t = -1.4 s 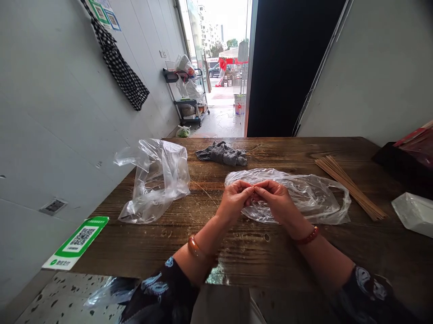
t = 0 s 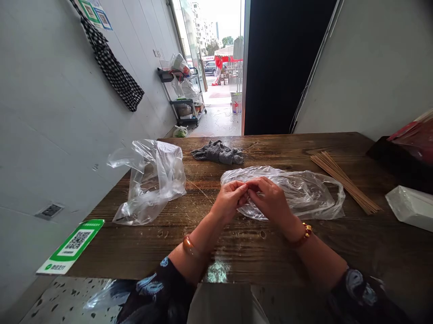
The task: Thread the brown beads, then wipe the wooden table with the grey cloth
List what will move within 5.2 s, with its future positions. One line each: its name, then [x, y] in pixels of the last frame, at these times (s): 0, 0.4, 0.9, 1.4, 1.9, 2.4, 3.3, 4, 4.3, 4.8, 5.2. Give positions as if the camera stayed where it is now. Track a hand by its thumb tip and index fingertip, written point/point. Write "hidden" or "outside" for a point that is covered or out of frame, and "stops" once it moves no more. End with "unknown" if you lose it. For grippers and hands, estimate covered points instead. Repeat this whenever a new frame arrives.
left hand: [251, 185]/[248, 190] [254, 184]/[249, 188] [254, 185]/[250, 190] [253, 188]/[249, 190] [241, 184]/[239, 185] [241, 178]/[253, 189] [233, 175]/[250, 183] [251, 186]/[250, 189] [250, 185]/[250, 191] [250, 184]/[245, 189] [252, 186]/[246, 192]
right hand: [250, 189]/[246, 188] [252, 187]/[248, 185] [252, 188]/[246, 187] [252, 187]/[247, 185] [252, 183]/[252, 184] [253, 185]/[249, 181] [237, 203]/[234, 196] [255, 178]/[251, 176] [249, 183]/[242, 182] [257, 176]/[257, 186] [248, 185]/[248, 185]

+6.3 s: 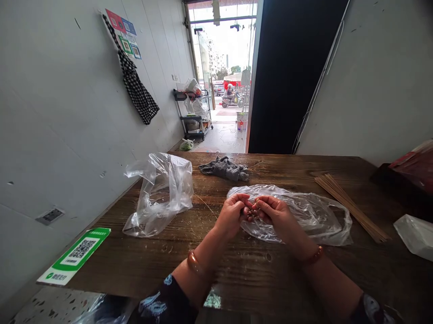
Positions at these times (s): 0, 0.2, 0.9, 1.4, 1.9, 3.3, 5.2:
string of brown beads: [251, 213] [251, 213] [254, 206] [255, 208] [258, 205] [254, 215] [256, 213]
left hand: [249, 206]/[248, 198] [251, 199]/[252, 201] [266, 211]/[262, 197] [267, 210]/[264, 203] [268, 209]/[265, 209] [258, 199]/[252, 212] [260, 200]/[255, 205]

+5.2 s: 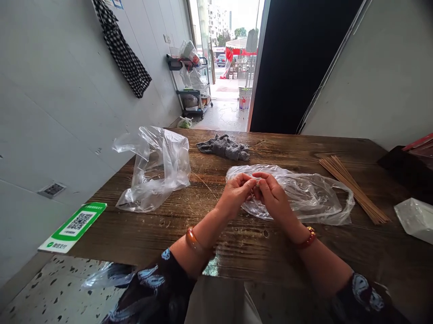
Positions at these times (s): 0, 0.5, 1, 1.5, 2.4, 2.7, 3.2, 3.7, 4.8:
left hand: [260, 178]/[254, 185] [251, 172]/[250, 189] [256, 177]/[251, 194] [257, 179]/[253, 195] [258, 186]/[259, 189] [256, 188]/[260, 188] [257, 179]/[256, 182] [260, 184]/[257, 188] [259, 188]/[259, 197]

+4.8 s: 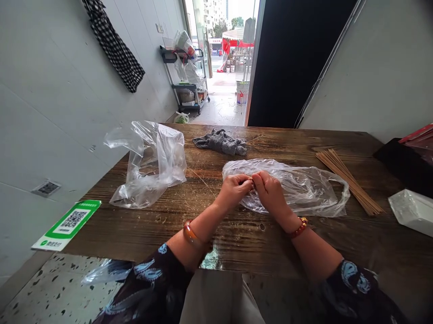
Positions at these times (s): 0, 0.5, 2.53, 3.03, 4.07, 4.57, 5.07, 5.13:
string of brown beads: [252, 187] [253, 185] [254, 186] [254, 183] [255, 177] stops
left hand: [255, 182]/[254, 191] [255, 177]/[255, 181] [257, 176]/[252, 183] [266, 177]/[257, 183] [262, 181]/[253, 172] unknown
right hand: [254, 174]/[256, 187] [261, 169]/[258, 183] [267, 167]/[261, 178] [253, 167]/[253, 171] [255, 160]/[256, 164] [257, 160]/[255, 168] [261, 158]/[257, 166] [265, 159]/[259, 167]

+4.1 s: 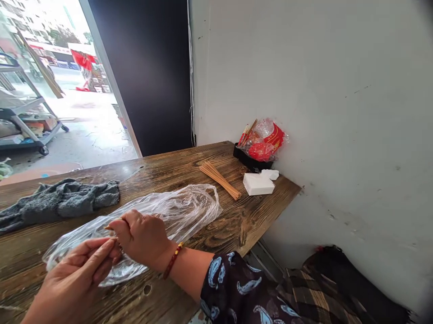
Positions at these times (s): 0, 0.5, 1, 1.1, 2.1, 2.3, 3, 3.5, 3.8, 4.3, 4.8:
string of brown beads: [117, 248] [120, 248] [113, 252] [115, 252] [103, 274] [95, 276] [92, 279] [90, 279] [95, 274] [93, 277] [97, 274]
right hand: [110, 226]/[121, 225] [116, 224]/[121, 231] [125, 216]/[124, 227] [130, 215]/[127, 228] [106, 248]/[113, 258] [103, 250]/[110, 264] [97, 255]/[108, 270] [96, 258]/[107, 261] [99, 260]/[98, 261] [101, 257]/[98, 257] [100, 257]/[101, 262]

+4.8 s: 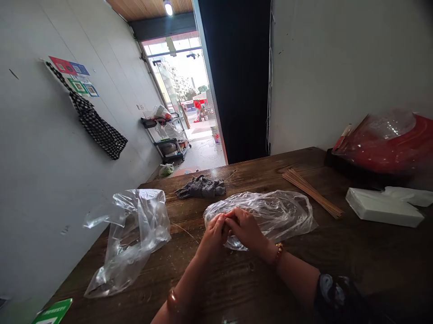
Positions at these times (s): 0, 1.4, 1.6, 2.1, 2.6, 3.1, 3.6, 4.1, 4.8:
right hand: [227, 219]/[228, 222] [225, 217]/[222, 217] [226, 217]/[223, 213] [228, 221]/[228, 221] [228, 221]/[230, 222] [227, 221]/[224, 221] [227, 218]/[224, 216] [227, 219]/[226, 221] [235, 210]/[231, 207]

